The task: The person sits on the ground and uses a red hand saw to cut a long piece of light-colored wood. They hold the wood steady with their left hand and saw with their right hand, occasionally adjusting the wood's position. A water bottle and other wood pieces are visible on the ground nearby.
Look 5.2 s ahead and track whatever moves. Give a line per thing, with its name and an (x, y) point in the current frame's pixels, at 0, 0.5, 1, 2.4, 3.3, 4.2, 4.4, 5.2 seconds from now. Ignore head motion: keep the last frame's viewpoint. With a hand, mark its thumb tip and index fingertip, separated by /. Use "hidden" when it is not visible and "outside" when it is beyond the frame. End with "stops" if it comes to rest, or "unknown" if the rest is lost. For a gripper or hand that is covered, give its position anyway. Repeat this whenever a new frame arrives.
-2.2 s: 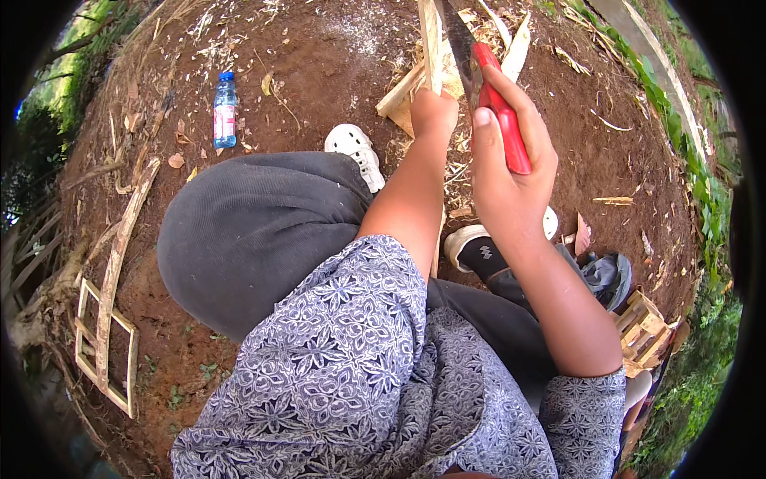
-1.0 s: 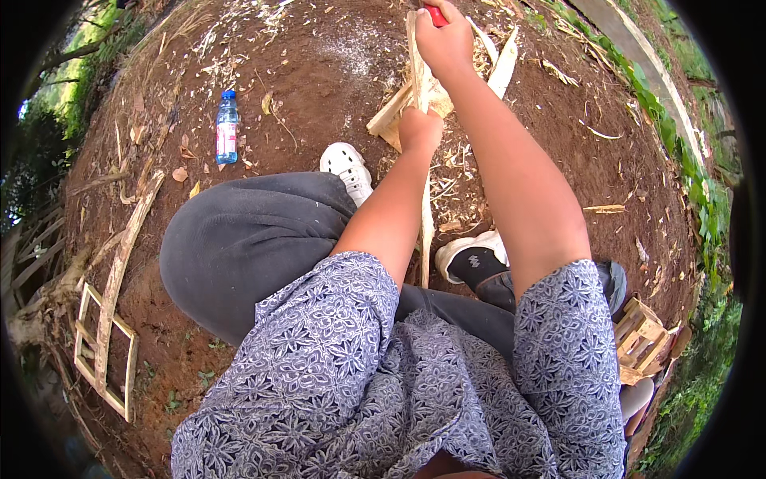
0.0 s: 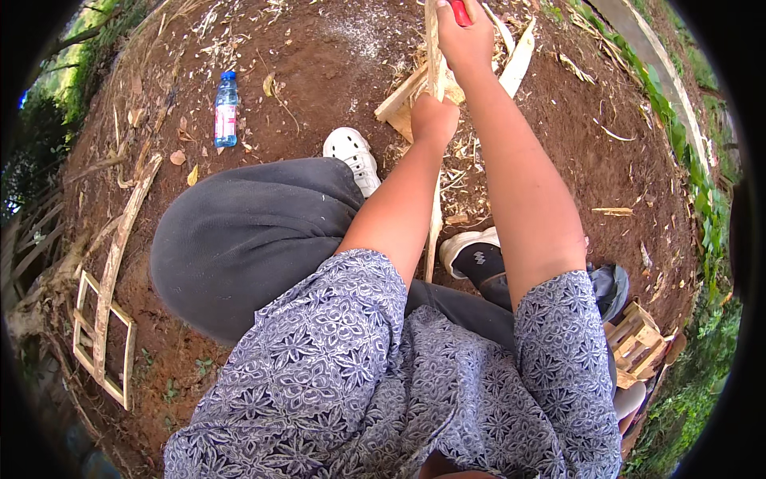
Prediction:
red-handled hand saw: (458, 10) outside (454, 9) (519, 35) (561, 78) (505, 40) (504, 41) (544, 81)
long light-colored wood piece: (436, 110) (434, 117) (438, 149) (438, 149) (438, 149) (414, 134) (416, 139) (421, 135)
left hand: (445, 100)/(439, 107) (429, 81)/(398, 65) (378, 47)/(370, 25) unknown
right hand: outside (432, 26)/(456, 1) (446, 55)/(462, 29) (532, 53)/(535, 23) (575, 61)/(580, 36) outside outside outside

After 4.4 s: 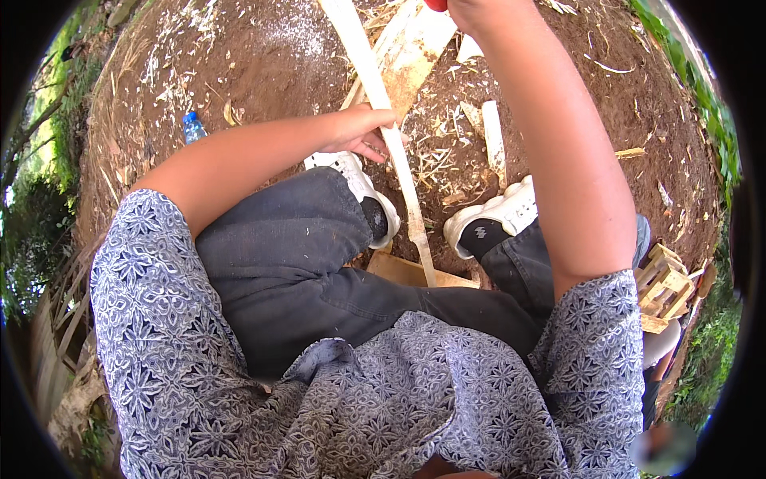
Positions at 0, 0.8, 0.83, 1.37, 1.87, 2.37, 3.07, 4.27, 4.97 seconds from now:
red-handled hand saw: (436, 5) (492, 54) (514, 63) (604, 336) (667, 292) hidden (395, 171) (359, 144) (281, 195)
long light-colored wood piece: (388, 126) (393, 119) (396, 120) (393, 123) (398, 121) (414, 105) (400, 103) (415, 105) (409, 91)
left hand: (395, 121)/(399, 124) (363, 141)/(363, 117) (366, 140)/(363, 120) (395, 124)/(390, 115) (405, 102)/(414, 101) (423, 91)/(423, 94) (415, 98)/(418, 99) (421, 90)/(424, 92) (411, 79)/(415, 76)

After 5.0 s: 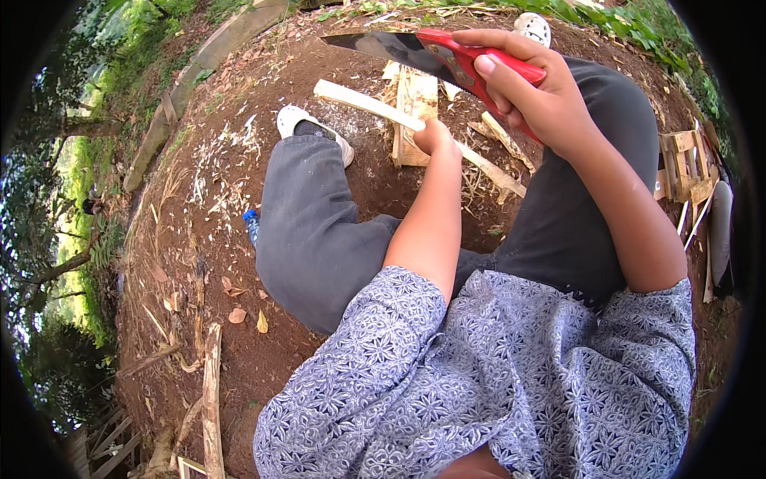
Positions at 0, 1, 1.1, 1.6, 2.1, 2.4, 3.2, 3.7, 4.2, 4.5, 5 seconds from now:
red-handled hand saw: (431, 55) (399, 59) (396, 58) (393, 75) (364, 74) (339, 78) (406, 82) (328, 69) (377, 72) (354, 65) (318, 63)
long light-colored wood piece: (431, 132) (420, 146) (423, 144) (425, 140) (429, 136) (420, 138) (419, 134) (424, 133) (423, 127) stops
right hand: (482, 60)/(457, 38) (424, 71)/(408, 55) (417, 70)/(401, 53) (425, 91)/(408, 72) (376, 80)/(364, 66) (353, 85)/(342, 69) (442, 94)/(424, 72) (317, 73)/(310, 67) (393, 74)/(379, 58) (357, 55)/(346, 43) (329, 67)/(319, 56)

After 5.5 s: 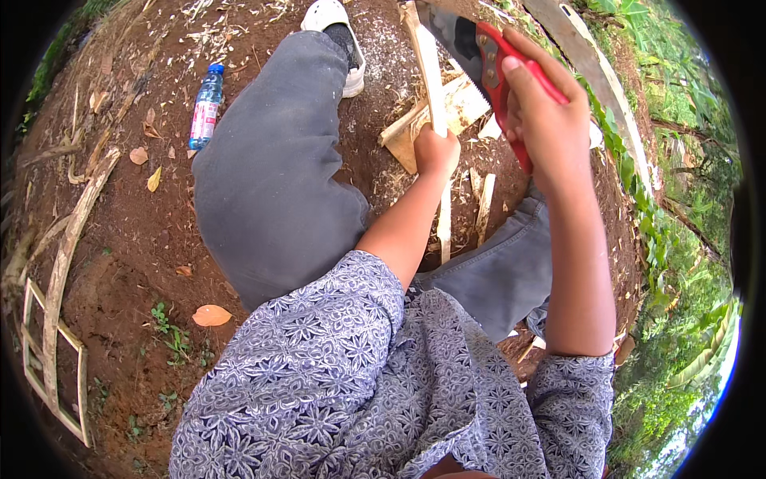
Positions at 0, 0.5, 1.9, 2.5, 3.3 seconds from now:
red-handled hand saw: (482, 60) (430, 11) (450, 55) (446, 41) (500, 118)
right hand: (507, 57)/(505, 35) outside (461, 75)/(469, 49) (442, 6)/outside (519, 142)/(522, 110)

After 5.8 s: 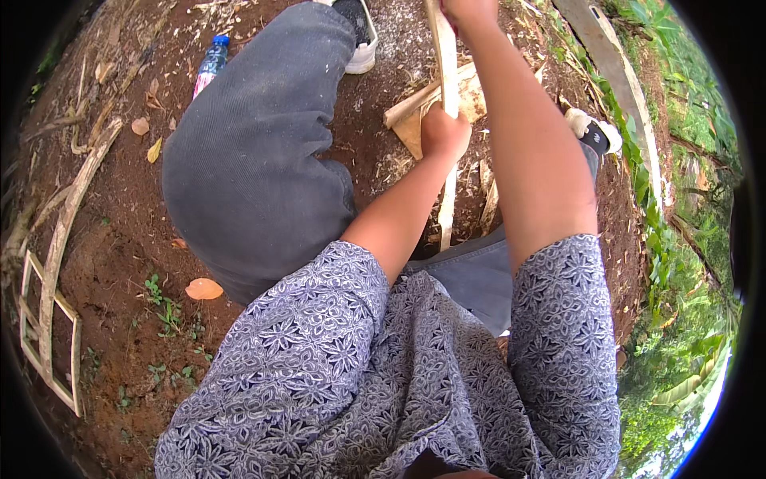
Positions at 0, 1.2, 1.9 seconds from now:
right hand: outside (461, 9)/outside outside

